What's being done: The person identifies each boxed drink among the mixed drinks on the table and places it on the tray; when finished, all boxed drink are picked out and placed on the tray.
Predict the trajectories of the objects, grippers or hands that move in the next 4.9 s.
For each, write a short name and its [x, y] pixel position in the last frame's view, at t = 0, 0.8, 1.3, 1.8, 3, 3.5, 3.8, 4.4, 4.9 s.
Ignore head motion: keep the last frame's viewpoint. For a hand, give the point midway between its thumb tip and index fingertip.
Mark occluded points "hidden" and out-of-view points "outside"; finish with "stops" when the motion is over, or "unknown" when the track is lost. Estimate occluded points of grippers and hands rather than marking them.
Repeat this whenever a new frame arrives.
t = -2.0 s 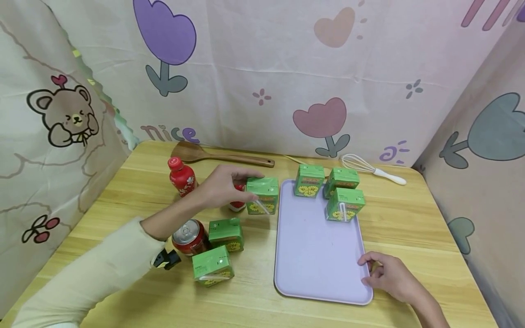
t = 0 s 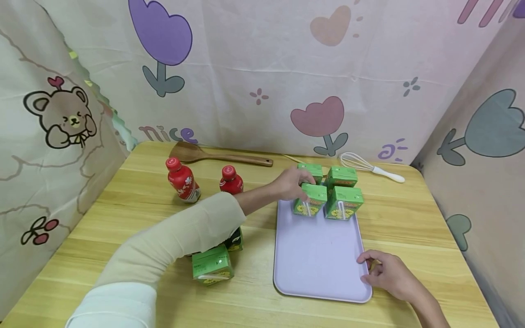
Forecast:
green juice box: [235, 240] [235, 240] [235, 240] [235, 240] [226, 231] [227, 228] [229, 226] [242, 218] [268, 216]
left hand: [308, 193] [302, 178] [269, 178] [229, 199] [226, 227] [228, 223] [229, 219] [244, 208] [271, 206]

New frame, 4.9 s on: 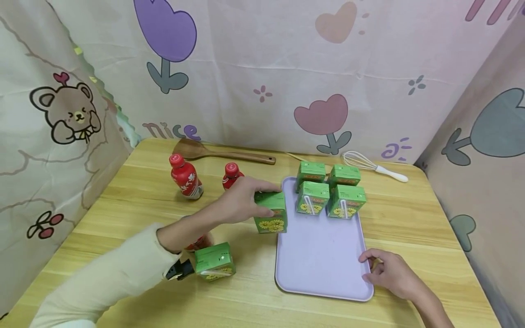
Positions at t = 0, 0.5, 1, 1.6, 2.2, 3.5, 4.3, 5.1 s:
green juice box: [271, 213] [300, 213] [329, 222] [342, 226] [350, 227] stops
left hand: [274, 204] [306, 205] [337, 217] [353, 221] [363, 223] [272, 225] [226, 259] [218, 260]

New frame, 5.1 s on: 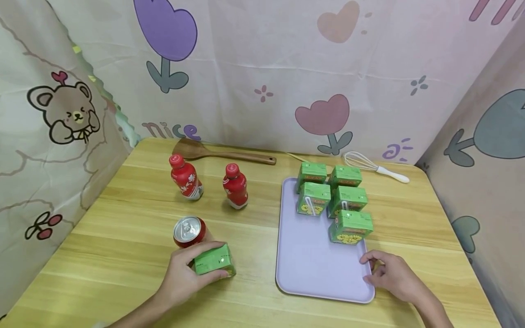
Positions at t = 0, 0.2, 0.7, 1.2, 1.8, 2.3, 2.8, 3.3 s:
green juice box: [215, 261] [215, 262] [219, 260] [234, 250] [262, 235] [284, 229] [303, 223] [316, 224]
left hand: [219, 262] [219, 263] [224, 259] [242, 247] [271, 229] [294, 221] [313, 218] [326, 221]

